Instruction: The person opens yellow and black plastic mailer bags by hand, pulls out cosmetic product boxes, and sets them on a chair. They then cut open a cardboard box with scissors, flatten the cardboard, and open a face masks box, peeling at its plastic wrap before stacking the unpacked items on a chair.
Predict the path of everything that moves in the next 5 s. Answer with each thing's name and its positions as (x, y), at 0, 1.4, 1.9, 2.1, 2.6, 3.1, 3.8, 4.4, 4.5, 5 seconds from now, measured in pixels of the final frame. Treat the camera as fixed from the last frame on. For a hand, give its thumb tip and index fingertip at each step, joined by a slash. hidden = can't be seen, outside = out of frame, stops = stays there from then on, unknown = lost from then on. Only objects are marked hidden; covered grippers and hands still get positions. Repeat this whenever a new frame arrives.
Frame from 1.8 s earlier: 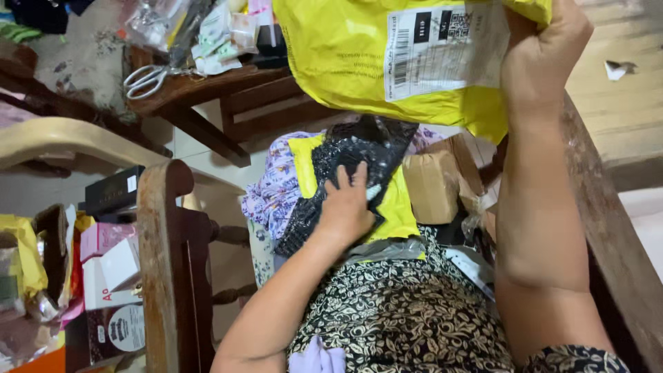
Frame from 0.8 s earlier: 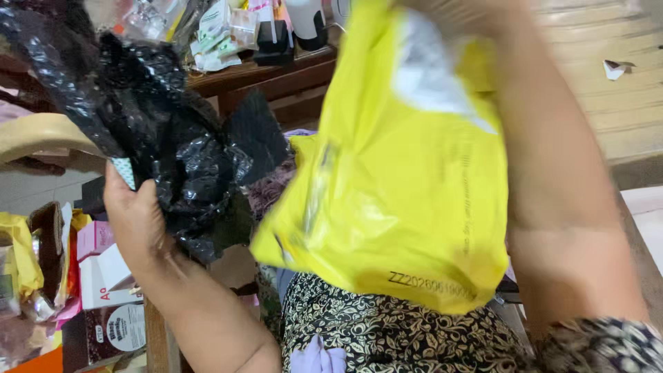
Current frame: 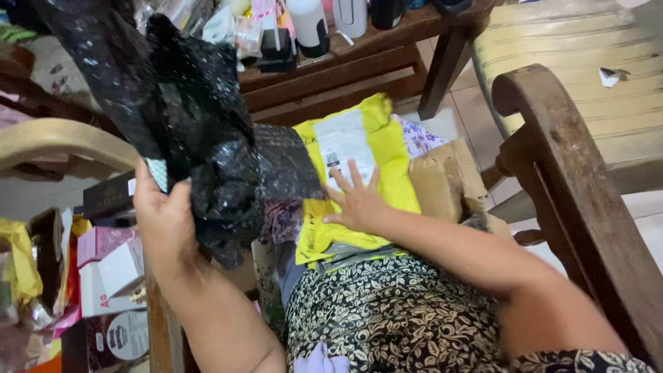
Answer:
yellow mailer bag with white shipping label: (357, 181) (360, 249) stops
large black bubble wrap sheet: (181, 130) (306, 173) (199, 163) (208, 158) (329, 75) (340, 177) (351, 171) (343, 162) (345, 149) (340, 160)
small black bubble wrap piece: hidden (360, 153) (347, 161) (326, 168) (389, 165) stops
left hand: (194, 178)/(167, 130) (280, 160)/(299, 150) (148, 174)/(172, 148) (161, 171)/(190, 146) (338, 186)/(310, 139) (247, 163)/(239, 141) (302, 148)/(291, 146) (292, 138)/(289, 126) (321, 155)/(321, 137) (298, 137)/(282, 130)
right hand: (325, 225)/(324, 185) (372, 157)/(369, 127) (416, 142)/(417, 107) (373, 169)/(360, 141) (328, 150)/(337, 100) (351, 159)/(365, 131) (358, 219)/(352, 206) (329, 203)/(329, 162) (332, 202)/(333, 163) (342, 186)/(339, 157)

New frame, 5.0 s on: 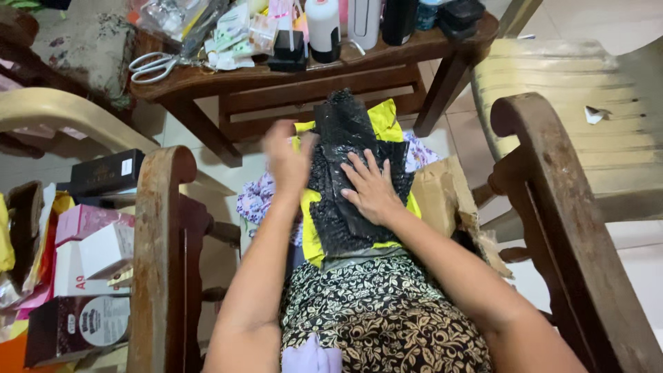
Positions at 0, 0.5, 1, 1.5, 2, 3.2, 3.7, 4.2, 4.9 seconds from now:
yellow mailer bag with white shipping label: (383, 124) (317, 196) (381, 83) (447, 36) (618, 1) (522, 114) (523, 120) (538, 121) (543, 115)
yellow Flash mailer bag with grey lining: (354, 257) (358, 257) (366, 241) hidden hidden (503, 115) (496, 121) (516, 122) (520, 121)
large black bubble wrap sheet: (347, 166) (356, 155) (335, 136) (389, 68) (529, 8) (546, 85) (531, 93) (553, 101) (555, 101)
small black bubble wrap piece: (397, 168) (401, 167) (401, 140) (454, 112) (590, 54) (562, 104) (552, 110) (581, 116) (579, 115)
small black and white packaging scrap: (597, 115) (597, 115) (597, 115) (597, 115) (597, 115) hidden hidden (541, 172) (533, 176)
left hand: (310, 139)/(294, 132) (319, 146)/(330, 153) (316, 153)/(313, 134) (352, 90)/(348, 73) (427, 65)/(424, 40) (465, 105)/(457, 116) (453, 129)/(450, 121) (471, 126)/(467, 124) (468, 130)/(466, 126)
right hand: (346, 191)/(346, 163) (351, 189)/(351, 159) (411, 105)/(416, 81) (405, 83)/(406, 56) (539, 20)/(546, 14) (546, 111)/(541, 109) (529, 130)/(552, 123) (552, 170)/(559, 167) (539, 171)/(553, 178)

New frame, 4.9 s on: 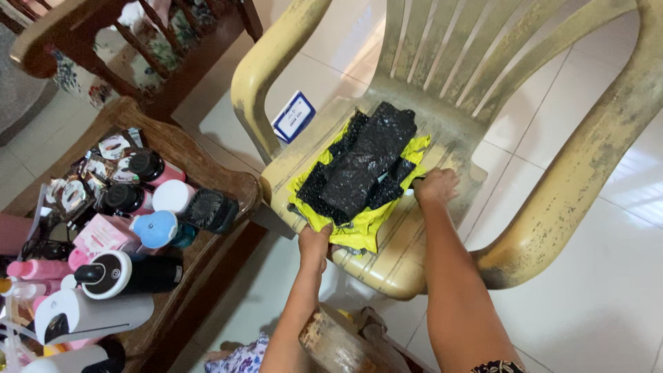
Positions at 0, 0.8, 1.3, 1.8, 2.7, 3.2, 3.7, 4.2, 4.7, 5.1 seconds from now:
yellow mailer bag with white shipping label: (363, 223) (357, 227) (343, 231) (336, 222) stops
yellow Flash mailer bag with grey lining: (350, 249) (347, 251) (341, 250) (276, 257) stops
large black bubble wrap sheet: (365, 161) (361, 164) (365, 158) (384, 142) (352, 156) (352, 156) (352, 156) (352, 156) (352, 156) hidden
small black bubble wrap piece: (390, 184) (385, 189) (395, 179) (400, 170) (400, 170) (400, 170) hidden hidden hidden hidden
pale pink cosmetic box: outside outside outside outside (274, 357) (251, 369) outside outside outside outside
small black and white packaging scrap: (417, 182) (421, 149) hidden hidden (340, 197) (340, 197) (340, 197) (340, 197) hidden hidden
left hand: (330, 226)/(326, 219) (331, 227)/(328, 222) (327, 222)/(327, 217) (313, 248)/(312, 238) outside outside outside outside outside outside
right hand: (417, 183)/(432, 175) (406, 161)/(419, 147) (339, 209)/(339, 179) (349, 188)/(352, 160) outside/(257, 357) outside outside outside outside outside

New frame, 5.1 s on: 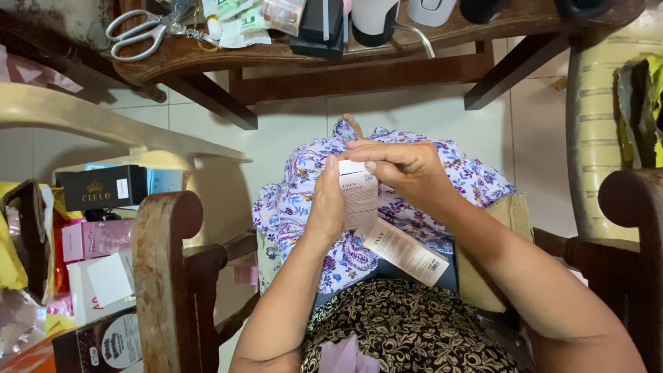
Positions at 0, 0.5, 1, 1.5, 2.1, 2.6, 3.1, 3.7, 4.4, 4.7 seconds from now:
pale pink cosmetic box: (358, 195) (347, 198) (307, 184) (291, 184) (173, 136) (27, 214) (81, 231) (75, 222) (135, 200) (119, 211)
peach TVLV cosmetic box: (405, 252) (405, 252) (388, 247) (368, 232) (267, 213) (184, 231) (10, 300) (63, 222) (7, 227) outside
left hand: (327, 157)/(363, 157) (317, 157)/(354, 157) (264, 146)/(300, 145) (258, 157)/(266, 139) (128, 105)/(125, 80) outside/(1, 180) (30, 217)/(59, 219) (53, 223)/(20, 223) (131, 208)/(113, 193) (100, 199)/(57, 190)
right hand: (372, 164)/(354, 154) (356, 183)/(336, 171) (376, 251)/(380, 209) (369, 225)/(356, 173) (285, 169)/(279, 111) (230, 169)/(213, 120) (104, 196)/(82, 137) (127, 139)/(118, 83) (96, 153)/(77, 99) (79, 153)/(53, 100)

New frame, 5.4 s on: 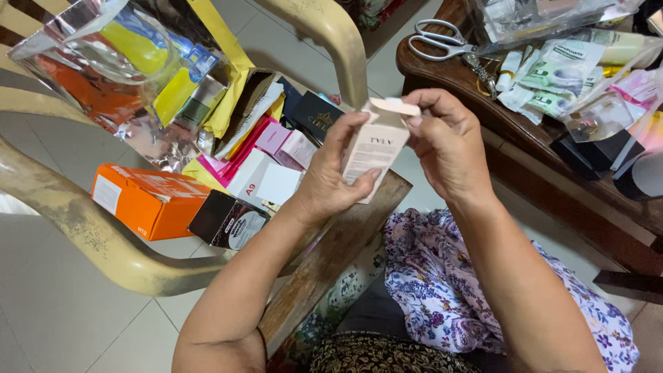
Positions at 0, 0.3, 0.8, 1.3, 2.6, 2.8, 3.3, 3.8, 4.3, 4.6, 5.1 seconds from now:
peach TVLV cosmetic box: (373, 150) (372, 156) (373, 165) (363, 160) (219, 130) (254, 120) (250, 125) (246, 131) stops
left hand: (376, 175)/(368, 114) (374, 170)/(370, 121) (378, 170)/(361, 107) (367, 155)/(355, 105) (197, 144)/(186, 124) (231, 130)/(224, 122) unknown
right hand: (409, 118)/(404, 99) (415, 123)/(398, 109) (406, 133)/(398, 119) (386, 152)/(387, 113) (322, 178)/(314, 160) (323, 176)/(317, 160) (332, 168)/(324, 158) (449, 144)/(446, 144) (446, 179)/(444, 170) (420, 192)/(417, 186) (411, 195)/(408, 190)

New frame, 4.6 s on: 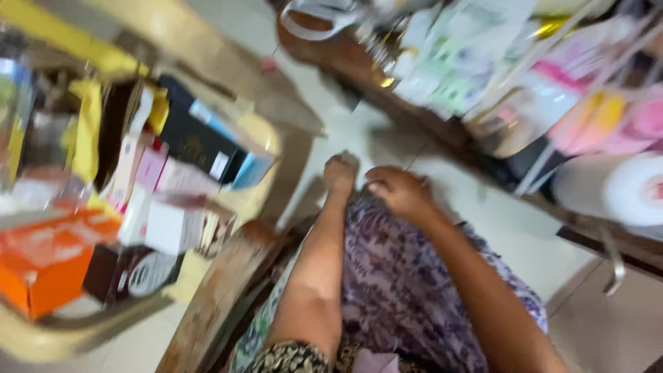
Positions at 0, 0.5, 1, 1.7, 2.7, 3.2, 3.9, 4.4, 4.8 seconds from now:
torn brown cardboard box: hidden hidden (518, 359) (502, 343) (525, 291) (533, 293) (524, 326) (499, 313) (505, 302)
left hand: (343, 155)/(339, 153) (342, 121)/(347, 119) (329, 143)/(332, 137) outside/(557, 371) (484, 359)/(505, 342) (511, 310)/(561, 312) (536, 332)/(556, 345) (540, 329)/(515, 323) (555, 348)/(538, 332)
right hand: (370, 183)/(367, 173) (360, 188)/(357, 180) (362, 212)/(350, 202) outside outside outside outside outside outside

